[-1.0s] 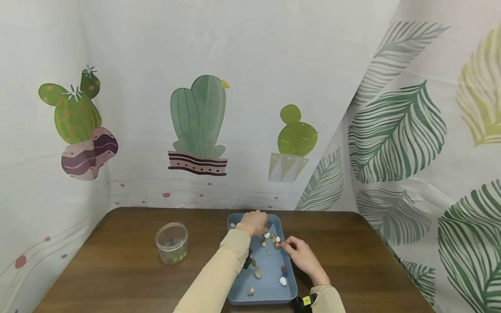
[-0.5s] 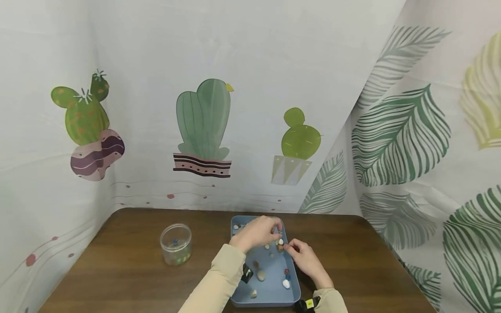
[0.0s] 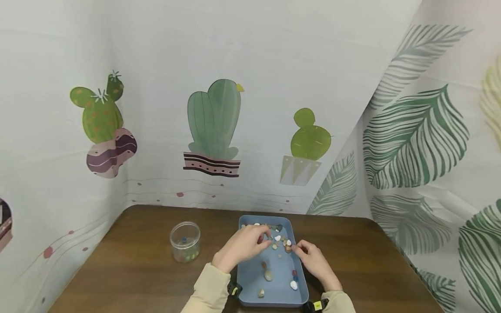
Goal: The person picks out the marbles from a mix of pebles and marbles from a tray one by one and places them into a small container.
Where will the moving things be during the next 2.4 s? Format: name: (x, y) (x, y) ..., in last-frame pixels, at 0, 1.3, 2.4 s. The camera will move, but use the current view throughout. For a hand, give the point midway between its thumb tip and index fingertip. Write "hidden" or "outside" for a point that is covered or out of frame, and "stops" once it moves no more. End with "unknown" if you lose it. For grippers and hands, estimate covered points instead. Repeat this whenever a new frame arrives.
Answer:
small glass marble: (268, 237) (181, 234) hidden
left hand: (274, 242) (183, 235) (185, 233)

